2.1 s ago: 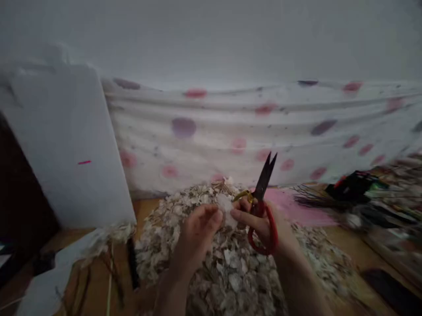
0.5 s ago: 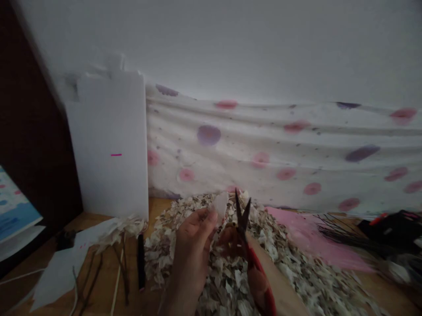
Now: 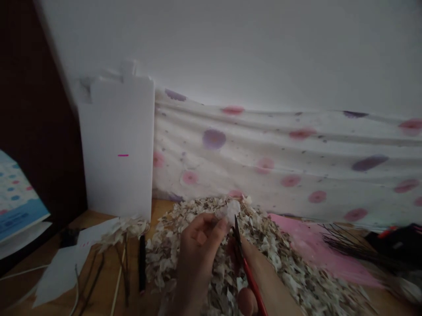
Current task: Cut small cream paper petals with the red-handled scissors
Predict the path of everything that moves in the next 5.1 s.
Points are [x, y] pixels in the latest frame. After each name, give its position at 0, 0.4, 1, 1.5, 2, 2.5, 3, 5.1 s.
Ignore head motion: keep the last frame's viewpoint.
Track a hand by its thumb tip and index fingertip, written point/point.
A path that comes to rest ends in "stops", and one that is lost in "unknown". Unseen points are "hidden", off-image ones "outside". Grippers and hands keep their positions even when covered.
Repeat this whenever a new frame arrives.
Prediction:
small cream paper petal: [229, 212] [235, 213] [235, 212] [233, 212] [231, 212] [228, 215] [225, 217] [207, 205]
left hand: [225, 217]/[223, 223] [234, 220]/[229, 228] [234, 219]/[230, 228] [231, 219]/[229, 226] [229, 219]/[225, 227] [224, 223]/[222, 227] [221, 224]/[217, 229] [200, 207]/[195, 213]
right hand: [228, 286]/[223, 236] [248, 301]/[225, 226] [250, 298]/[217, 234] [247, 287]/[223, 255] [246, 286]/[239, 267] [243, 288]/[244, 272] [219, 275]/[246, 279] [224, 294]/[219, 257]

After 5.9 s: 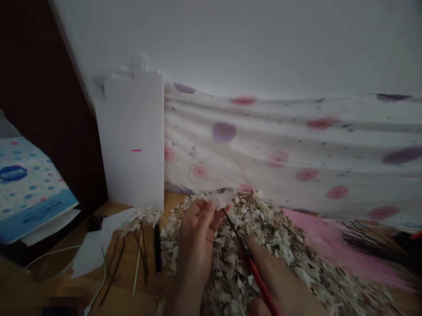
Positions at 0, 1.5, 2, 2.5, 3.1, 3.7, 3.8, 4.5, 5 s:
red-handled scissors: [245, 248] [251, 241] [249, 243] [251, 245] [257, 247] [270, 237] [277, 228] [278, 238] [300, 235]
small cream paper petal: [222, 199] [239, 211] [235, 211] [231, 214] [231, 216] [240, 223] [241, 225] [237, 219] [253, 230]
left hand: [215, 201]/[212, 207] [237, 210]/[233, 217] [234, 209]/[229, 216] [232, 210]/[226, 217] [234, 215]/[224, 223] [241, 219]/[237, 226] [242, 219]/[239, 227] [240, 216]/[236, 225] [256, 230]/[251, 234]
right hand: [251, 298]/[237, 245] [256, 277]/[240, 260] [229, 262]/[249, 264] [247, 272]/[252, 269] [256, 273]/[263, 272] [294, 262]/[257, 253] [306, 231]/[265, 255] [288, 222]/[278, 273] [256, 236]/[265, 248]

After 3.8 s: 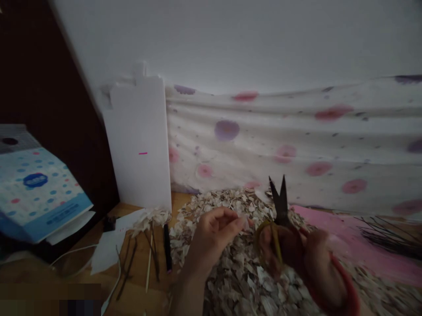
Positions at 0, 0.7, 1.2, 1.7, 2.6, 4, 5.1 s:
red-handled scissors: [284, 225] [285, 235] [308, 232] [298, 225] hidden [257, 251] [286, 236]
small cream paper petal: [245, 222] [242, 217] [258, 228] [267, 234] [235, 215] [238, 230] [257, 229]
left hand: [246, 217]/[244, 225] [245, 214]/[241, 223] [261, 227]/[257, 232] [256, 223]/[272, 229] [234, 214]/[235, 221] [239, 226]/[239, 231] [255, 223]/[252, 230]
right hand: [314, 227]/[272, 253] [294, 218]/[285, 270] [261, 233]/[271, 246] [272, 238]/[284, 255] unknown

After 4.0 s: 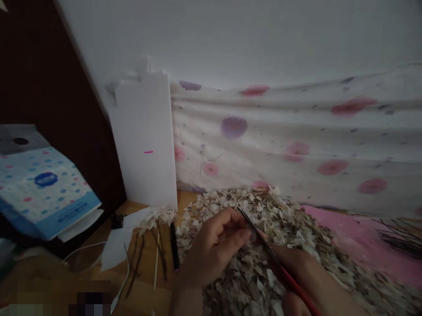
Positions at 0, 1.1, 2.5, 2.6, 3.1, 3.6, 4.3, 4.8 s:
red-handled scissors: [272, 257] [303, 242] [295, 232] [317, 229] [323, 237] [288, 239] [265, 247] [278, 245]
small cream paper petal: [251, 234] [271, 234] [259, 224] [261, 226] [271, 231] [255, 219] [251, 224] [248, 224]
left hand: [253, 231]/[252, 236] [270, 228]/[266, 234] [255, 219]/[253, 225] [258, 223]/[256, 228] [270, 229]/[269, 233] [253, 217]/[252, 222] [251, 219]/[248, 221] [249, 215]/[248, 222]
right hand: [265, 286]/[272, 297] [270, 237]/[275, 250] [312, 246]/[267, 234] [286, 235]/[283, 239] [272, 233]/[292, 246] [291, 260]/[262, 240] [276, 284]/[260, 266] [254, 257]/[282, 268]

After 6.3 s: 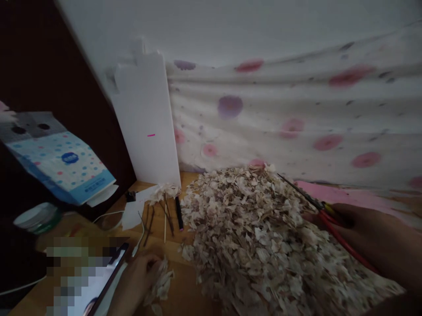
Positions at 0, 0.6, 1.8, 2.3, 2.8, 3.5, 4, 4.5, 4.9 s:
red-handled scissors: [319, 208] [329, 211] hidden [385, 235] [382, 233] [376, 231] [375, 230] [369, 229] [363, 226]
left hand: [160, 259]/[162, 271] [168, 236]/[172, 246] unknown
right hand: [305, 210]/[325, 233] [309, 212]/[333, 240] unknown

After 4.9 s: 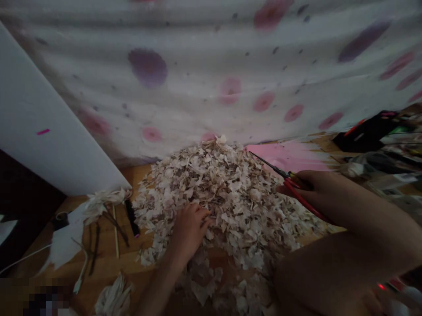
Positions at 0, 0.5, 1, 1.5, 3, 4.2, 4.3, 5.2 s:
red-handled scissors: [288, 177] [288, 173] [209, 168] [205, 171] [222, 163] [216, 167] [215, 166] [203, 190]
small cream paper petal: hidden [203, 209] [183, 187] [176, 189] [189, 182] [185, 183] [186, 188] hidden
left hand: [208, 219]/[211, 217] [202, 215]/[202, 216] [174, 185]/[177, 186] [180, 195]/[176, 185] [186, 191]/[192, 197] [178, 192]/[193, 203] [180, 193]/[189, 209] [178, 201]/[186, 206]
right hand: [273, 185]/[298, 200] [272, 176]/[300, 193] [180, 189]/[201, 179] [170, 189]/[201, 183] [186, 178]/[211, 175] [183, 179]/[209, 180] [183, 181]/[209, 180] [190, 193]/[201, 198]

